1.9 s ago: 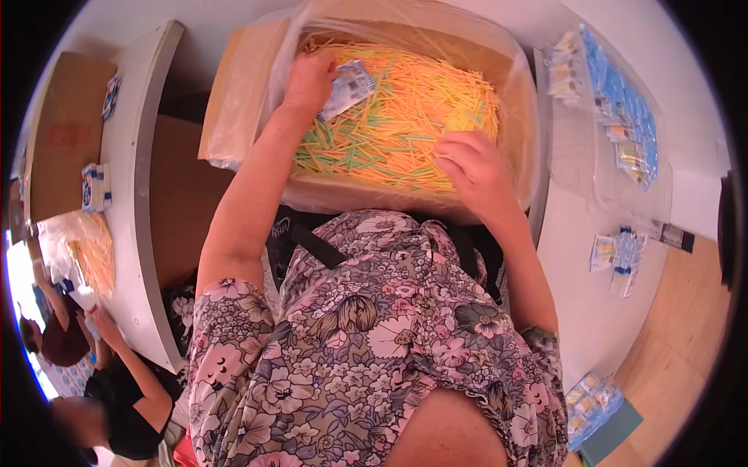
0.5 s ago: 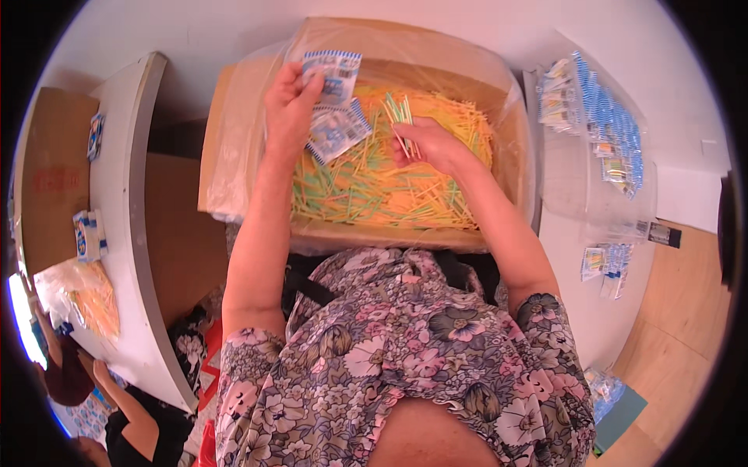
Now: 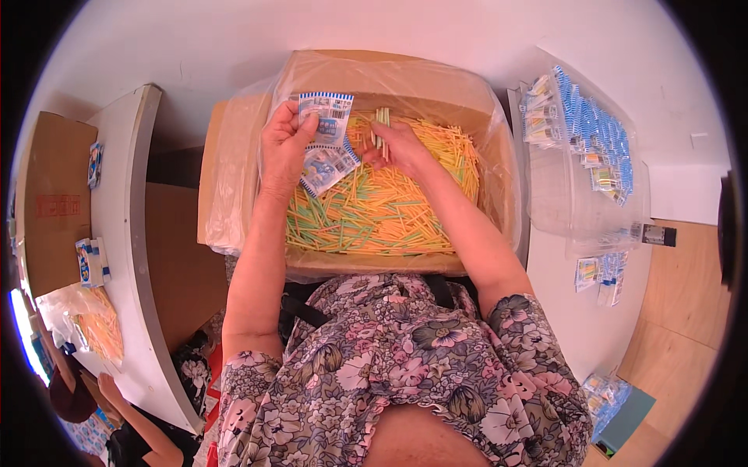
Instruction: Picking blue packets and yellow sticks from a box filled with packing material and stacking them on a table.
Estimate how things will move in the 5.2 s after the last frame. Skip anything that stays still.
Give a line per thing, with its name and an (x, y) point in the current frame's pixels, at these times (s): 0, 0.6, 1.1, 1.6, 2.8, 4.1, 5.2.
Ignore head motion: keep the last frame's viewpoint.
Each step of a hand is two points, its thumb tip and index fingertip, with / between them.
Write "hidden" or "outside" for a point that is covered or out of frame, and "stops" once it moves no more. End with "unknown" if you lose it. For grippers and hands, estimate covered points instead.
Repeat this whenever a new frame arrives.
blue-striped plastic packet: (325, 119) (388, 197) (413, 203) (427, 207) (418, 224) (413, 197) (571, 273)
bunch of green and yellow sticks: (382, 131) (434, 138) (445, 154) (433, 162) (429, 188) (445, 183) hidden
left hand: (316, 115)/(315, 107) (388, 182)/(396, 180) (417, 192)/(425, 188) (427, 203)/(433, 199) (425, 215)/(432, 209) (418, 192)/(423, 186) (330, 162)/(317, 139)
right hand: (373, 122)/(366, 134) (435, 122)/(415, 131) (444, 149)/(422, 140) (430, 166)/(429, 138) (415, 160)/(433, 173) (429, 149)/(452, 165) (581, 276)/(590, 266)

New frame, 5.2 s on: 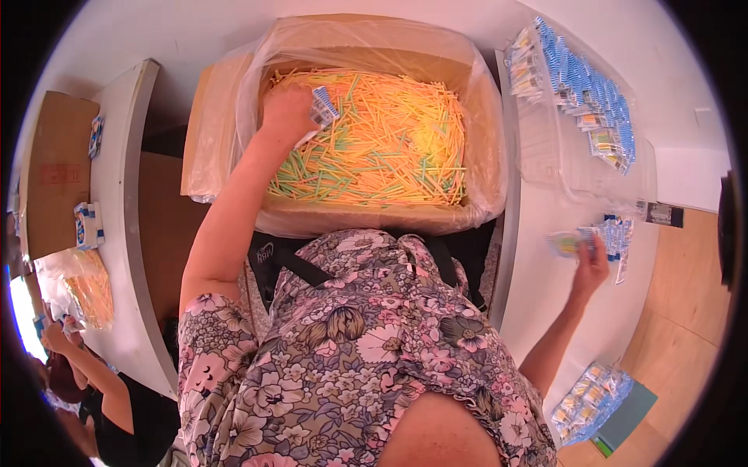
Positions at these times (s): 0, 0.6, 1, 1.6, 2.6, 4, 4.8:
blue-striped plastic packet: (572, 243) (594, 245) (585, 245) stops
blue-striped plastic packet: (320, 111) (313, 114) (311, 84) (312, 76) (310, 73) (408, 121) (423, 129)
bunch of orange, yellow and green sticks: hidden hidden hidden hidden (404, 114) (481, 92) (468, 98)
left hand: (313, 121)/(301, 99) (305, 106)/(298, 96) (305, 80)/(301, 72) (317, 75)/(316, 67) (315, 74)/(314, 67) (398, 123)/(400, 128) (412, 137)/(415, 131)
right hand: (582, 245)/(591, 235) (606, 247)/(612, 240) (537, 237)/(538, 237) (396, 178)/(403, 151) (398, 113)/(399, 120) (499, 65)/(475, 82) (476, 69)/(452, 88)

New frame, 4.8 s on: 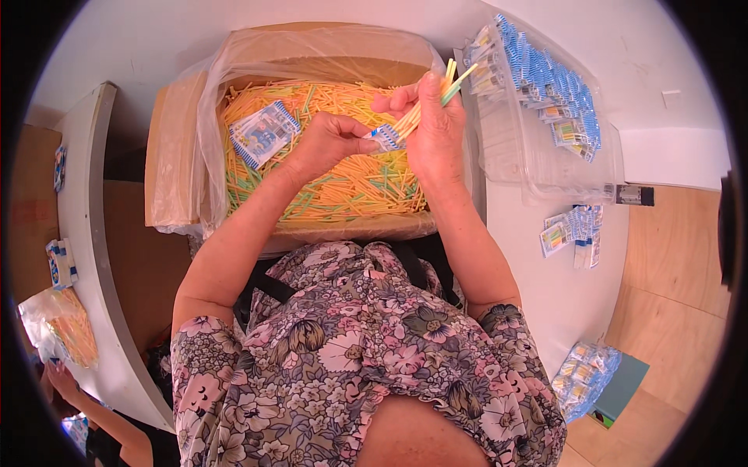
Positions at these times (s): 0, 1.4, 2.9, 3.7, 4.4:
blue-striped plastic packet: (383, 139) (380, 136) (380, 124) (364, 142) (547, 234)
left hand: (373, 146)/(375, 140) (370, 144)/(374, 142) (368, 122)/(377, 125) (348, 134)/(355, 132) (339, 126)/(345, 127)
right hand: (437, 74)/(412, 94) (413, 75)/(400, 95) (430, 93)/(415, 95) (403, 163)/(413, 150) (548, 233)/(570, 228)

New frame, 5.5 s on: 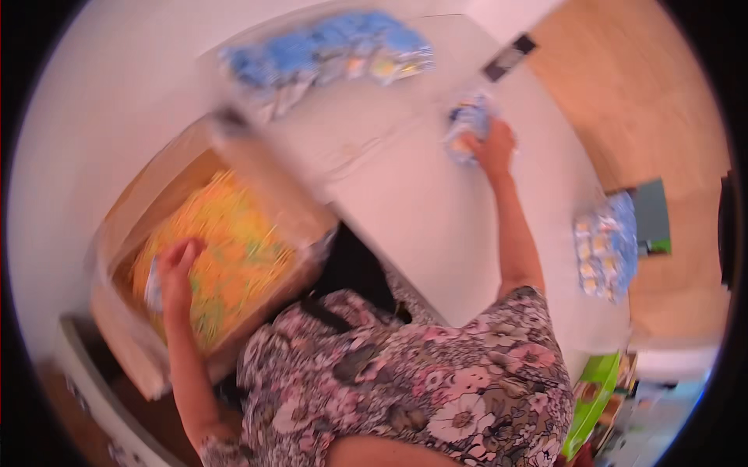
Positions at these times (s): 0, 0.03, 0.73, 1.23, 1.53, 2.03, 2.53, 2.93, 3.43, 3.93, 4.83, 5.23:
blue-striped plastic packet: (466, 137) (466, 136) (461, 157) stops
blue-striped plastic packet: (154, 286) (154, 286) (154, 286) (156, 283) (155, 265) (140, 268) (131, 268) (130, 266) (163, 276) (186, 279) (190, 284) (185, 286)
bunch of orange, yellow and green sticks: hidden hidden hidden hidden hidden hidden (206, 244) (201, 209) (182, 203) (172, 233) (187, 214) (179, 241)
left hand: (190, 245)/(196, 241) (188, 240)/(195, 237) (166, 272)/(150, 265) (151, 272)/(149, 262) (166, 257)/(171, 259) (145, 254)/(150, 253) (141, 253)/(148, 248) (140, 256)/(146, 252) (170, 264)/(177, 260) (196, 268)/(201, 264) stops
right hand: (471, 135)/(494, 118) (471, 137)/(496, 120) (502, 127)/(519, 110) (203, 248)/(195, 237) (177, 247)/(183, 238) (214, 272)/(214, 263) (219, 244)/(226, 239) (191, 210)/(197, 217) (176, 201)/(185, 216) (169, 236)/(172, 246) (164, 197)/(176, 213) (165, 228)/(173, 248)

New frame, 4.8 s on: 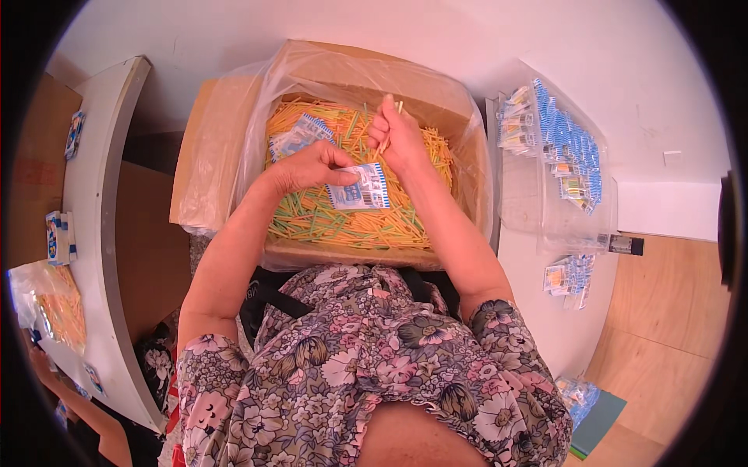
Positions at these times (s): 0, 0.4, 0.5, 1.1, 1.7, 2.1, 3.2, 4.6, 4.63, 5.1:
blue-striped plastic packet: (359, 187) (360, 178) (358, 181) (374, 181) (372, 184) (367, 155) (369, 152) (556, 280) stops
bunch of orange, yellow and green sticks: (389, 130) (376, 145) (379, 145) (381, 146) (384, 147) (403, 230) (390, 156) hidden hidden hidden
blue-striped plastic packet: (300, 138) (300, 138) (300, 138) (300, 138) (300, 138) (300, 138) (300, 138) (300, 138) (300, 138) (316, 109)
left hand: (355, 181)/(359, 180) (358, 179)/(364, 176) (357, 180)/(363, 177) (369, 179)/(372, 178) (368, 181)/(370, 179) (358, 160)/(363, 154) (360, 160)/(365, 157) (290, 129)/(288, 109) (292, 125)/(290, 109) (307, 107)/(302, 105)
right hand: (387, 97)/(379, 117) (380, 123)/(361, 142) (384, 124)/(362, 135) (371, 135)/(351, 127) (364, 142)/(371, 146) (391, 207)/(402, 209) (397, 140)/(394, 138) (571, 285)/(583, 283) (569, 287)/(580, 286) (377, 185)/(382, 178)

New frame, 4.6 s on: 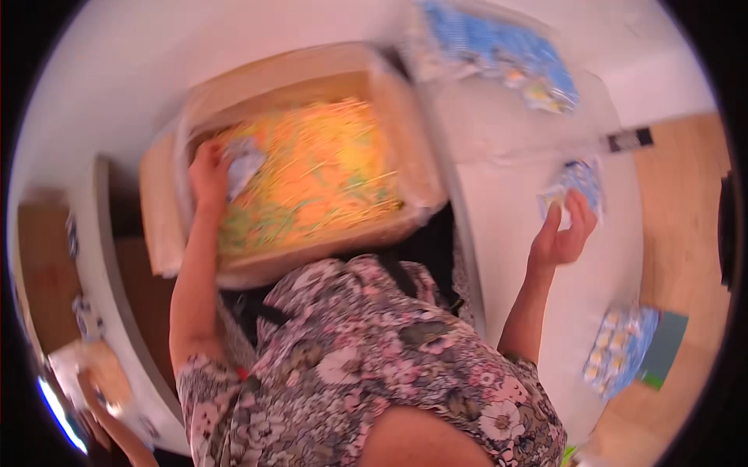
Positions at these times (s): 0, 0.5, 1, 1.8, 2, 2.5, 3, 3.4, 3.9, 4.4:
blue-striped plastic packet: (242, 165) (237, 135) (248, 124) (244, 128) (240, 128) (240, 130) (283, 163) (297, 147) (316, 157) (323, 141)
bunch of yellow and green sticks: hidden hidden hidden (282, 195) (280, 180) (298, 125) (303, 118) (360, 123) (345, 131) (358, 109)
left hand: (225, 158)/(218, 145) (223, 139)/(220, 138) (228, 131)/(227, 130) (224, 134)/(224, 133) (221, 133)/(222, 133) (221, 134)/(224, 136) (266, 158)/(273, 159) (283, 143)/(287, 147) (305, 146)/(313, 150) (305, 151)/(306, 150)
right hand: (558, 202)/(569, 195) (308, 176)/(312, 168) (287, 214)/(289, 196) (292, 199)/(302, 194) (273, 190)/(287, 197) (283, 120)/(289, 127) (298, 87)/(292, 108) (354, 97)/(343, 115) (327, 134)/(328, 143) (349, 78)/(339, 94)

